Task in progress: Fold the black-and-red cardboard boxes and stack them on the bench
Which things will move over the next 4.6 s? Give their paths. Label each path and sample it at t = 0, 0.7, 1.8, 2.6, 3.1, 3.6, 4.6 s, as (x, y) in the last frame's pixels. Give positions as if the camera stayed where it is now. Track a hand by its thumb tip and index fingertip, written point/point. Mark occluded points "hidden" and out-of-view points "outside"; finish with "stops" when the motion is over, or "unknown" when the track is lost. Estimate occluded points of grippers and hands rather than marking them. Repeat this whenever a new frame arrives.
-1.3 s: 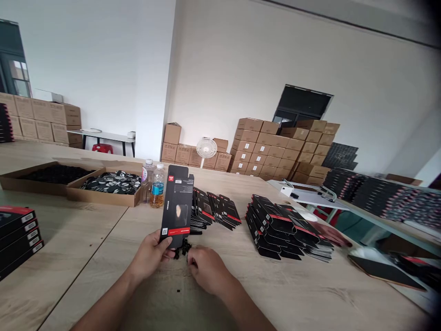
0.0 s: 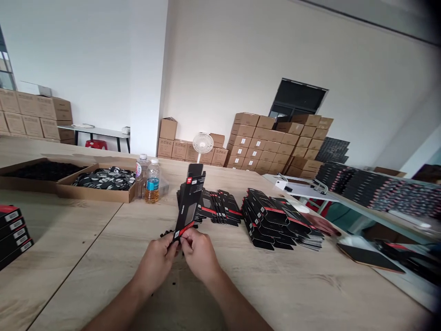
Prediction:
black-and-red cardboard box: (189, 204) (184, 232) (177, 269) (168, 270) (168, 272) (168, 279) (172, 276)
left hand: (179, 240)/(187, 238) (184, 243)/(190, 237) (175, 235)/(199, 269) (172, 228)/(161, 213) (172, 228)/(174, 223) (180, 242)/(184, 237) (176, 235)/(180, 225)
right hand: (184, 239)/(178, 243) (194, 227)/(186, 232) (193, 237)/(186, 239) (180, 240)/(186, 218) (181, 239)/(180, 231) (190, 235)/(191, 235) (188, 234)/(180, 226)

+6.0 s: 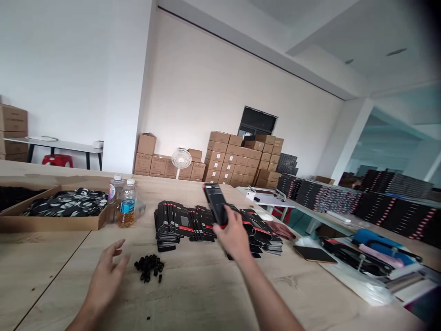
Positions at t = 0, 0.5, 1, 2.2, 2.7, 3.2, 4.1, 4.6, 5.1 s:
black-and-red cardboard box: (217, 205) (233, 208) stops
black-and-red cardboard box: hidden hidden hidden hidden hidden (184, 214) (143, 229) (143, 228) (152, 231)
pile of flat black-and-red boxes: (186, 223) (186, 223) (182, 221) hidden (169, 223) (181, 224) stops
left hand: (129, 249)/(126, 239) (132, 254)/(135, 248) (133, 255)/(138, 249) (134, 256)/(141, 250) (133, 257)/(141, 249) (130, 242)/(138, 240) (144, 265)/(147, 254) (145, 262)/(145, 252) (149, 258)/(150, 250)
right hand: (217, 224)/(224, 206) (231, 210)/(239, 203) (199, 218)/(202, 218) unknown

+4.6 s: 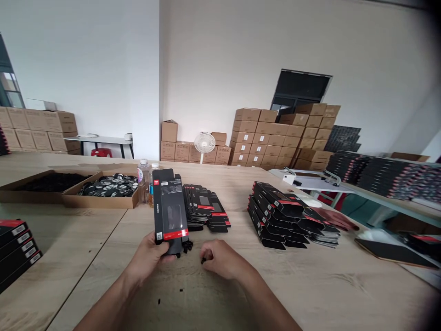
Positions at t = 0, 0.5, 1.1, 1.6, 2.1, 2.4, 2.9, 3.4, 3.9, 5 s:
black-and-red cardboard box: (170, 211) (179, 214) (189, 212) (194, 211) (197, 224) (175, 256) (172, 277) (187, 271) (191, 274) (181, 274)
left hand: (174, 243)/(174, 233) (178, 239)/(179, 232) (185, 241)/(192, 241) (189, 243)/(196, 252) (194, 251)/(195, 258) (170, 228)/(186, 240) (183, 248)/(194, 253) (181, 241)/(201, 260) (193, 253)/(194, 259) (178, 235)/(174, 222)
right hand: (205, 264)/(200, 260) (197, 241)/(199, 246) (190, 250)/(186, 256) (191, 247)/(185, 247) (207, 221)/(207, 229) (186, 242)/(186, 252) (198, 230)/(197, 228) (197, 235)/(190, 239) (197, 228)/(193, 231) (187, 239)/(189, 223)

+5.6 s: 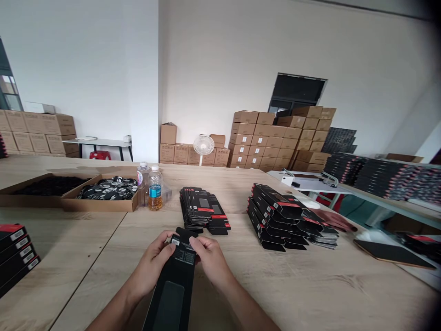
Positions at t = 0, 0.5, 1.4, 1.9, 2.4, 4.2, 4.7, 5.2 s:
black-and-red cardboard box: (172, 283) (173, 287) (171, 284) (164, 238) (162, 238) (240, 225) stops
black-and-red cardboard box: hidden hidden hidden hidden hidden (213, 207) (219, 209) (179, 215)
left hand: (177, 240)/(180, 239) (181, 249)/(187, 249) (178, 243)/(182, 236) (148, 217)/(144, 217) (160, 223)/(150, 211) (170, 244)/(175, 240) (170, 244)/(175, 241) (174, 235)/(181, 234)
right hand: (190, 235)/(189, 250) (191, 238)/(191, 242) (190, 237)/(181, 240) (177, 269)/(183, 223) (184, 260)/(179, 225) (214, 214)/(222, 216) (226, 207)/(229, 211) (196, 223)/(196, 233)

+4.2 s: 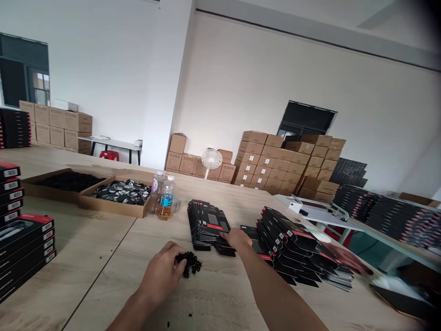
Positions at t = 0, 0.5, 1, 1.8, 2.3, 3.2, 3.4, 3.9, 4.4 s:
black-and-red cardboard box: (221, 225) (227, 228) (193, 231) (187, 231) (187, 223) (207, 228) (200, 231) (180, 280) (188, 303)
left hand: (182, 260)/(186, 256) (182, 260)/(186, 257) (190, 251)/(194, 250) (178, 255)/(180, 256) (191, 257)/(191, 255) (196, 265)/(199, 276) (200, 263)/(207, 264) (183, 245)/(200, 253) (200, 269)/(207, 280)
right hand: (222, 233)/(229, 237) (235, 228)/(237, 232) (210, 242)/(208, 252) (208, 283)/(199, 279) (204, 279)/(202, 285) (198, 264)/(197, 268) (206, 253)/(208, 256) (199, 267)/(205, 281) (217, 253)/(216, 258)

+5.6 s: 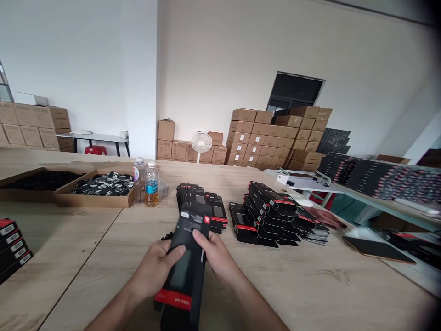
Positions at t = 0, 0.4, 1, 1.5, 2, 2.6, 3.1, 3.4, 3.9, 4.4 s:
black-and-red cardboard box: (186, 265) (171, 275) (173, 277) (174, 283) (176, 285) (177, 286) (179, 263) (166, 232) (169, 225) (167, 229)
left hand: (188, 245)/(187, 256) (171, 232)/(173, 239) (173, 233)/(172, 228) (179, 241)/(182, 243) (184, 250)/(186, 253) (182, 244)/(186, 238) (159, 222)/(156, 218) (148, 216)/(142, 208) (153, 220)/(147, 209) (147, 219)/(148, 208)
right hand: (193, 232)/(186, 230) (181, 244)/(182, 231) (183, 245)/(184, 224) (192, 234)/(189, 228) (193, 237)/(195, 246) (193, 235)/(190, 245) (187, 244)/(194, 215) (183, 265)/(175, 226) (188, 250)/(179, 219) (193, 249)/(179, 221)

